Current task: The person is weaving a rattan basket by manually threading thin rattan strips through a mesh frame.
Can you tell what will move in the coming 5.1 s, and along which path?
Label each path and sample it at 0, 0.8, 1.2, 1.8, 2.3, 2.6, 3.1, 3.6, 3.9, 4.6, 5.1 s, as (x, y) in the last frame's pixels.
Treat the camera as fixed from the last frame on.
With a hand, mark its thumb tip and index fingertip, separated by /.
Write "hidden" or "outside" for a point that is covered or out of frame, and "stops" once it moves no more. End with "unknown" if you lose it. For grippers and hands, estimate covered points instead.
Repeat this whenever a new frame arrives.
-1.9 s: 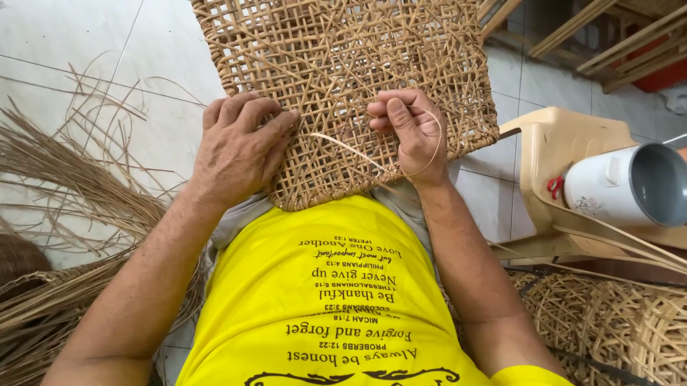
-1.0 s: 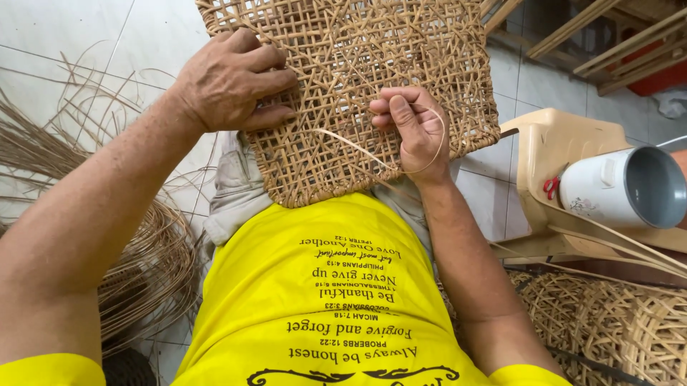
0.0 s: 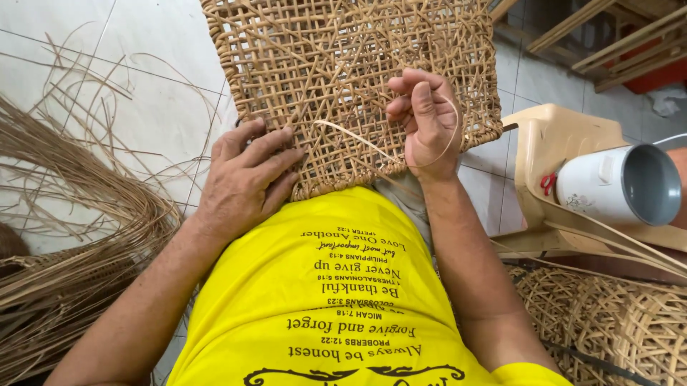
left hand: (299, 177)/(301, 149) (305, 169)/(307, 134) (305, 169)/(308, 144) (304, 169)/(307, 147) (302, 169)/(304, 148) (301, 169)/(304, 148) (300, 170)/(302, 150) (300, 170)/(303, 150) (300, 169)/(303, 150) (300, 170)/(303, 149) (303, 170)/(299, 137)

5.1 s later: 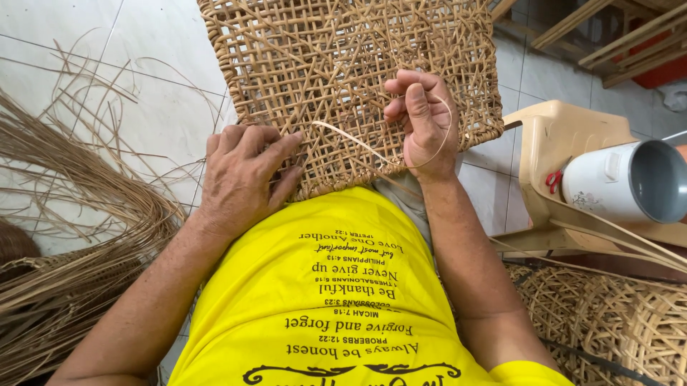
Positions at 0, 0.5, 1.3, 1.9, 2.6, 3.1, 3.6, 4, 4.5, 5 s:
thin rattan strip: (438, 152) (437, 152) (407, 183) (343, 121) (337, 57) (343, 50) (351, 52) (442, 125) (440, 119) (447, 119)
left hand: (302, 170)/(297, 137) (302, 161)/(304, 129) (276, 151)/(285, 128) (304, 112)/(294, 99) (292, 93)/(282, 90) (313, 98)/(297, 91) (315, 125)/(316, 89) (293, 150)/(293, 128) (292, 154)/(304, 123) (294, 145)/(298, 126)
right hand: (414, 89)/(401, 79) (417, 88)/(402, 76) (365, 97)/(340, 97) (352, 86)/(334, 85) (362, 76)/(359, 65) (367, 75)/(364, 63) (369, 71)/(365, 61) (448, 55)/(428, 40) (447, 57)/(423, 42) (440, 58)/(416, 46)

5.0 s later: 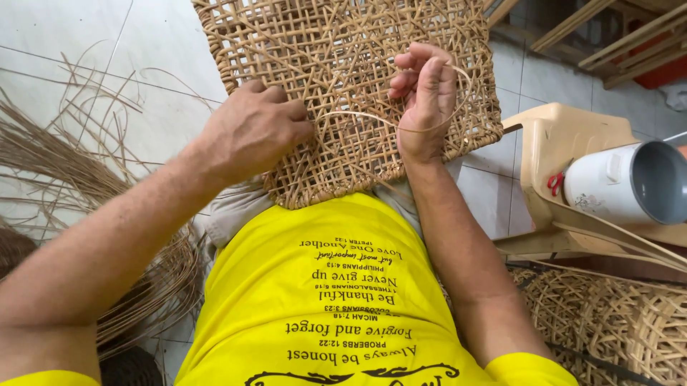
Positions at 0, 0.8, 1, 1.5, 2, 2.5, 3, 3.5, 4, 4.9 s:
thin rattan strip: (442, 123) (438, 128) (439, 129) (433, 149) (434, 139) (432, 139) (432, 142) (434, 133) (434, 132) (401, 141)
left hand: (293, 151)/(297, 133) (305, 113)/(312, 102) (297, 122)/(312, 117) (288, 119)/(309, 120) (282, 130)/(300, 127) (285, 122)/(304, 124) (287, 124)/(304, 123) (296, 124)/(319, 114) (266, 136)/(265, 123) (287, 147)/(285, 114)
right hand: (434, 64)/(411, 53) (437, 62)/(414, 49) (436, 62)/(413, 51) (436, 63)/(412, 52) (434, 64)/(409, 53) (431, 62)/(406, 52) (429, 63)/(404, 53) (431, 63)/(406, 52) (430, 62)/(405, 52) (378, 87)/(359, 96)

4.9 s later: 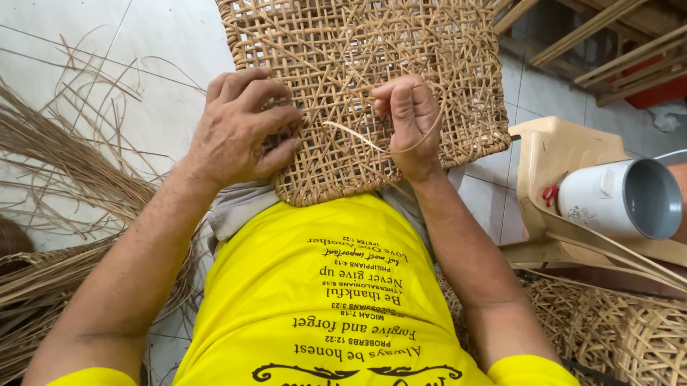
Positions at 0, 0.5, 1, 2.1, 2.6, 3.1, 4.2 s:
thin rattan strip: (416, 144) (417, 140) (418, 140) (419, 137) (421, 139) (420, 142) (438, 196)
left hand: (301, 144)/(301, 111) (302, 137)/(305, 100) (304, 62)/(307, 49) (281, 51)/(306, 46) (295, 82)/(318, 70) (310, 77)/(311, 67) (316, 189)/(356, 171)
right hand: (398, 90)/(378, 97) (402, 88)/(380, 101) (404, 87)/(382, 97) (408, 83)/(384, 93) (408, 83)/(384, 91) (407, 84)/(385, 93) (413, 90)/(392, 89)

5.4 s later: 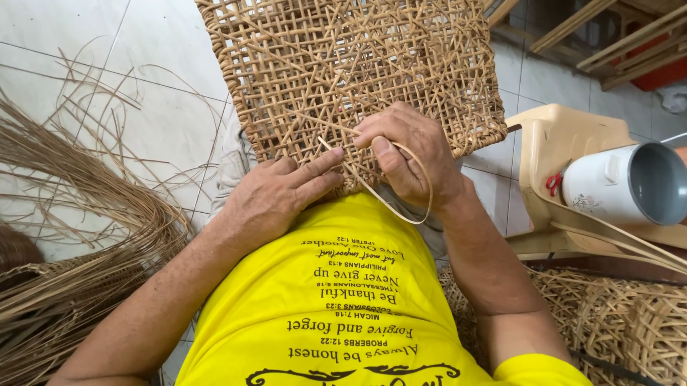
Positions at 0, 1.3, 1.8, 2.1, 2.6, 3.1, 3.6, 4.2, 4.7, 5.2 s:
thin rattan strip: (425, 219) (464, 192) (466, 188) (449, 178) (408, 213) (408, 215) (443, 199) (427, 220) (516, 183) (507, 186)
left hand: (313, 188)/(339, 176) (304, 87)/(301, 94) (311, 103)/(309, 92) (283, 148)/(281, 142) (299, 159)/(301, 147) (297, 167)/(315, 131) (302, 173)/(333, 145) (299, 171)/(328, 143) (304, 113)/(319, 97) (303, 102)/(320, 97)
right hand: (378, 143)/(357, 146) (336, 100)/(323, 84) (333, 111)/(325, 100) (349, 118)/(338, 115) (336, 125)/(332, 122) (328, 123)/(326, 121) (333, 118)/(327, 120) (335, 121)/(328, 121) (366, 81)/(357, 74) (355, 99)/(347, 84)

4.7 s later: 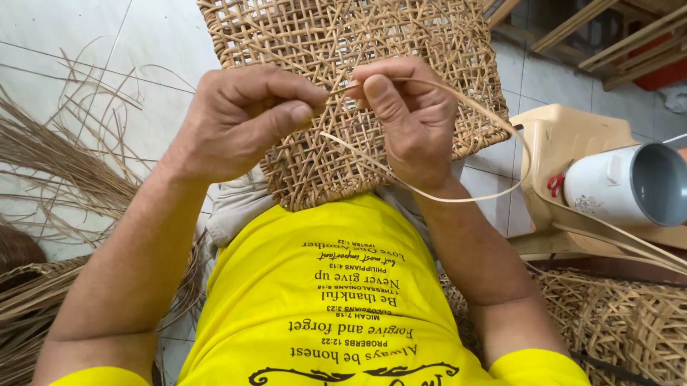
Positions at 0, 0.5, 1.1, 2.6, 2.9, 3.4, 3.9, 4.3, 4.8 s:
thin rattan strip: (520, 184) (510, 187) (472, 200) (406, 228) (383, 259) (417, 199) (408, 200) (399, 196) (391, 190)
left hand: (307, 113)/(323, 97) (306, 102)/(323, 98) (294, 104)/(311, 98) (290, 156)/(290, 144) (290, 157)/(290, 145) (293, 157)/(292, 139) (298, 153)/(296, 137) (278, 141)/(215, 87) (296, 138)/(275, 102)
right hand: (369, 82)/(360, 74) (358, 100)/(351, 85) (345, 111)/(341, 105) (320, 129)/(319, 131) (313, 147)/(314, 150) (332, 122)/(324, 120) (338, 124)/(329, 119) (340, 124)/(330, 123) (350, 124)/(346, 126)

